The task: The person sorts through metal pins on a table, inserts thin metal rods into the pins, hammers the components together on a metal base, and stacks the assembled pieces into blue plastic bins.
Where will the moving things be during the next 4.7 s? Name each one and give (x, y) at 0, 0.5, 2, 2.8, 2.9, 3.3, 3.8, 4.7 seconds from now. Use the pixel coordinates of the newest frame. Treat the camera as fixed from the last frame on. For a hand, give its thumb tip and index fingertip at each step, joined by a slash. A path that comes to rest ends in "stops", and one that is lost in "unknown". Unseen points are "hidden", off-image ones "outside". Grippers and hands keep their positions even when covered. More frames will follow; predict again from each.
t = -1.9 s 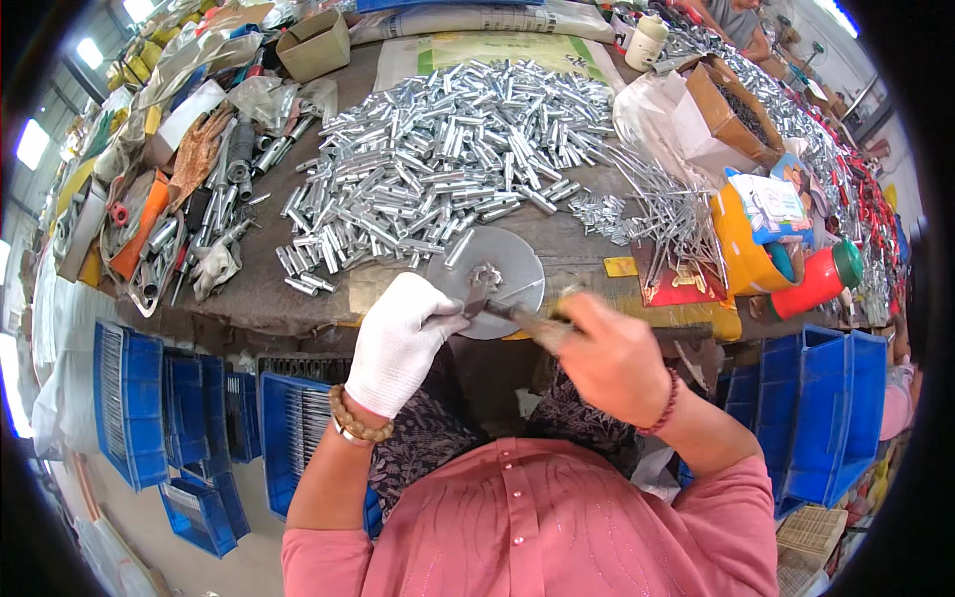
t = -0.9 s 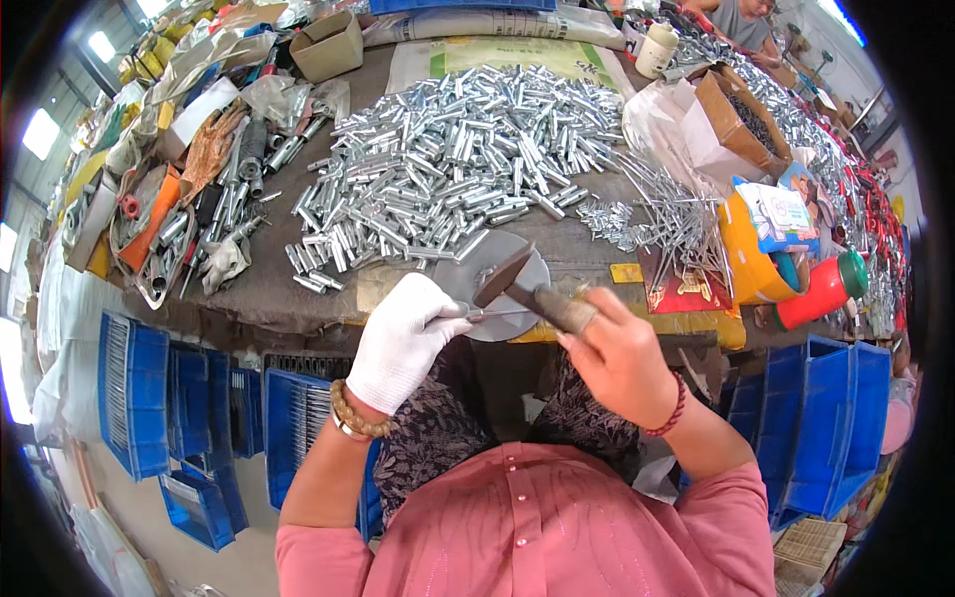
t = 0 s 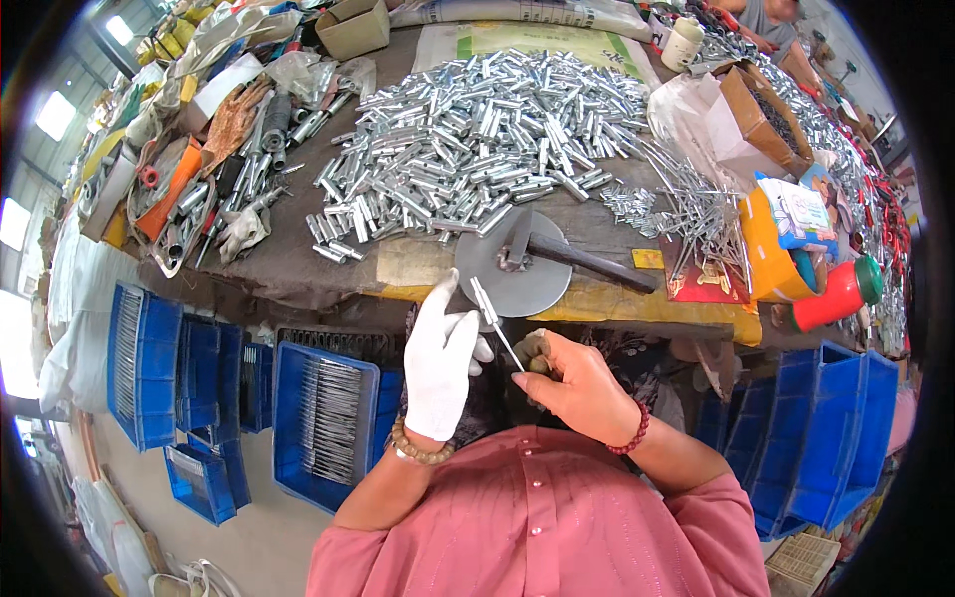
silver pin and rod assembly: (494, 319) (368, 367) hidden hidden hidden hidden hidden hidden
left hand: (467, 319)/(448, 276) (363, 368)/(339, 348) (469, 228)/(464, 204) (433, 210)/(426, 196) (434, 210)/(428, 196) (457, 220)/(449, 205) unknown
right hand: (519, 379)/(523, 361) (587, 299)/(584, 270) (531, 305)/(539, 295) (777, 310)/(780, 303) (794, 316)/(798, 310) (716, 278)/(719, 285) (709, 278)/(713, 288) (706, 281)/(711, 297)

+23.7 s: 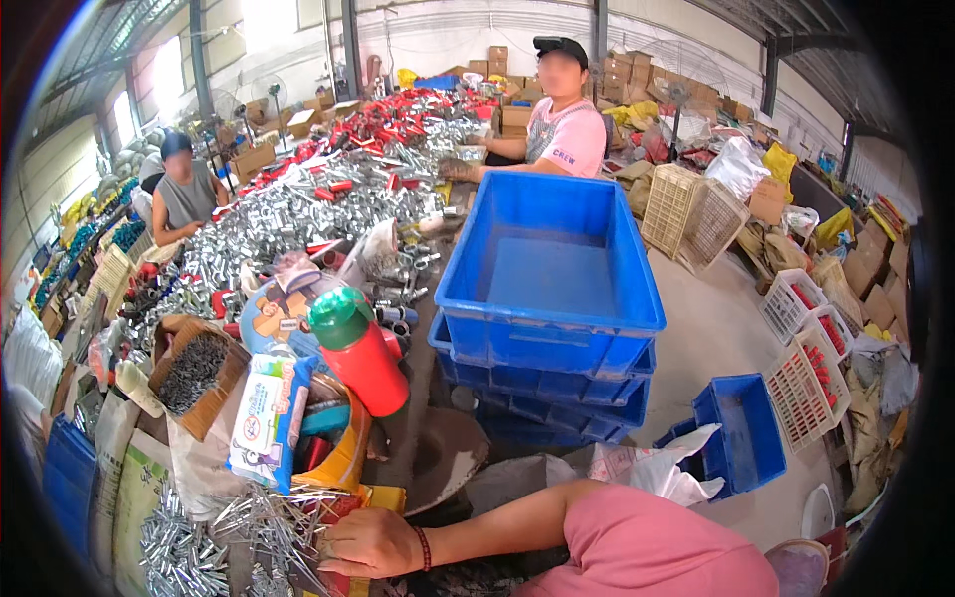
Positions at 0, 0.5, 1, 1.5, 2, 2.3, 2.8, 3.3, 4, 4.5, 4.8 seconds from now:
right hand: (326, 566)/(347, 557) (327, 562)/(341, 552) (326, 564)/(338, 552) (330, 547)/(351, 538) (335, 563)/(328, 559) (338, 557)/(329, 552) (330, 570)/(322, 565) outside outside outside outside

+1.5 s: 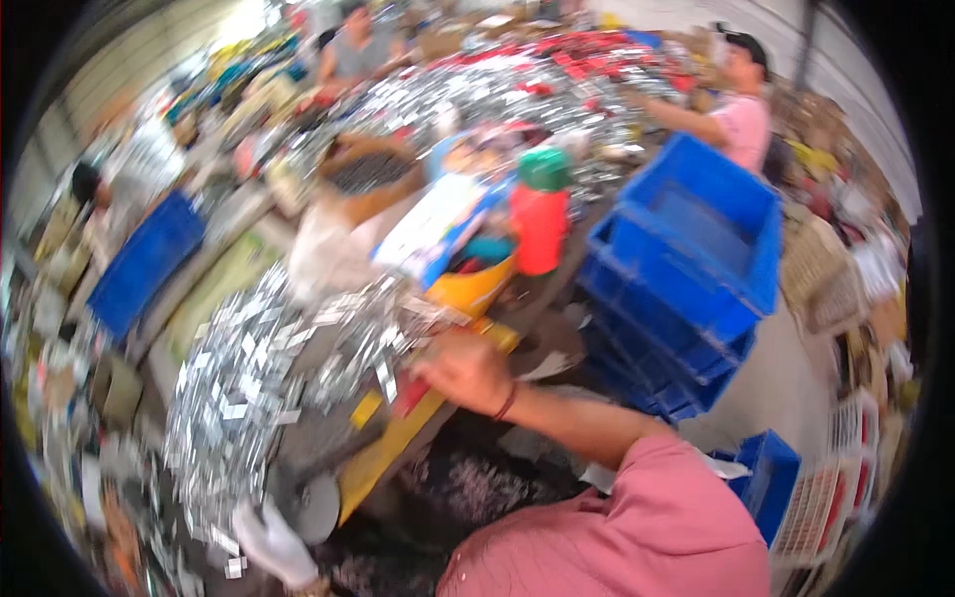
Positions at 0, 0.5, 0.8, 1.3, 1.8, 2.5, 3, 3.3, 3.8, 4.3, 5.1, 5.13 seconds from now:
silver metal pin: hidden hidden (273, 502) hidden hidden hidden hidden hidden (309, 523) stops
left hand: (261, 507)/(241, 499) (242, 526)/(220, 512) (293, 517)/(277, 501) (301, 523)/(277, 508) (298, 525)/(285, 516) (294, 528)/(284, 517) (294, 530)/(286, 518) (303, 531)/(293, 522) (313, 532)/(304, 526) stops
right hand: (414, 369)/(436, 369) (409, 385)/(406, 378) (410, 385)/(406, 376) (396, 393)/(393, 384) (328, 469)/(325, 455) (328, 496)/(306, 474) (321, 509)/(314, 502) (335, 504)/(338, 500) (341, 495)/(338, 494) (342, 499)/(334, 491) stops

